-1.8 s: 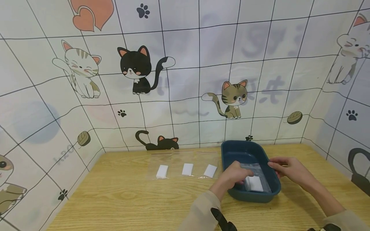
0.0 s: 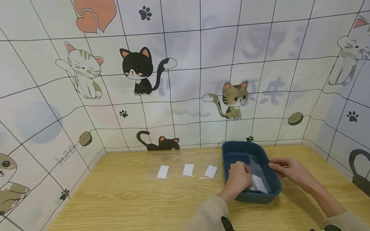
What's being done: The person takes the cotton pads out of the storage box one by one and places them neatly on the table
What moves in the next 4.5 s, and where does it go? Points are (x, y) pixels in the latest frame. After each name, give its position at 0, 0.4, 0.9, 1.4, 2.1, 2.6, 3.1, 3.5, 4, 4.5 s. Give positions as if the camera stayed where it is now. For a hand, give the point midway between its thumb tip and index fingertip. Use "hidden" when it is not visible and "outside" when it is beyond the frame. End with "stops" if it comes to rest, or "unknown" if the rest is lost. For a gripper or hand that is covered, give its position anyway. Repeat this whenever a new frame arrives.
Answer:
clear bag with white cotton pad: (258, 179) (259, 178) (260, 173) (259, 170) (250, 168) (240, 164) (231, 162) (224, 162) (218, 161) (209, 158)
left hand: (253, 175) (255, 172) (256, 167) (254, 164) (244, 161) (234, 159) (224, 157) (217, 156) (211, 155) (202, 153)

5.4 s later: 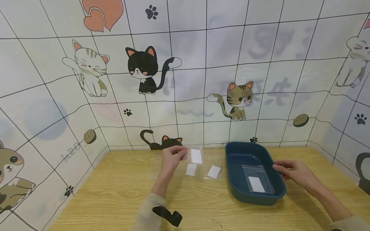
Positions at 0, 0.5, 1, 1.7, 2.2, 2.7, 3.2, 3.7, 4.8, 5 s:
clear bag with white cotton pad: (196, 153) (186, 150) (175, 150) (162, 154) (155, 157) (147, 164) (145, 166) stops
left hand: (189, 150) (180, 148) (169, 148) (157, 150) (149, 153) (141, 159) (136, 162) (135, 164) (137, 161) (141, 158)

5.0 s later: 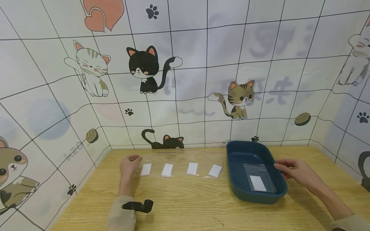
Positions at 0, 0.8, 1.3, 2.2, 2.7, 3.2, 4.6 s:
left hand: (142, 158) (158, 150) (167, 148) (186, 147) (197, 147) (212, 151) (241, 157)

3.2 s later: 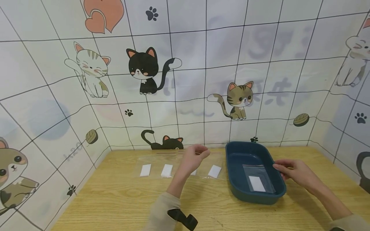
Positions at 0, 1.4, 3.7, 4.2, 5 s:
left hand: (211, 151) (240, 157) (253, 170) (255, 172) unknown

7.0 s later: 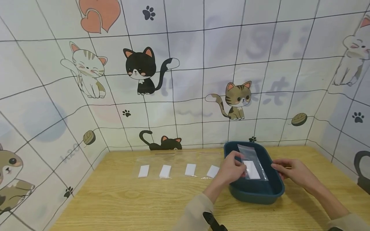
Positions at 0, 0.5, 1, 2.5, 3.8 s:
clear bag with white cotton pad: (251, 166) (242, 162) (229, 162) (206, 181) (196, 198)
left hand: (248, 163) (239, 160) (226, 159) (204, 178) (190, 198)

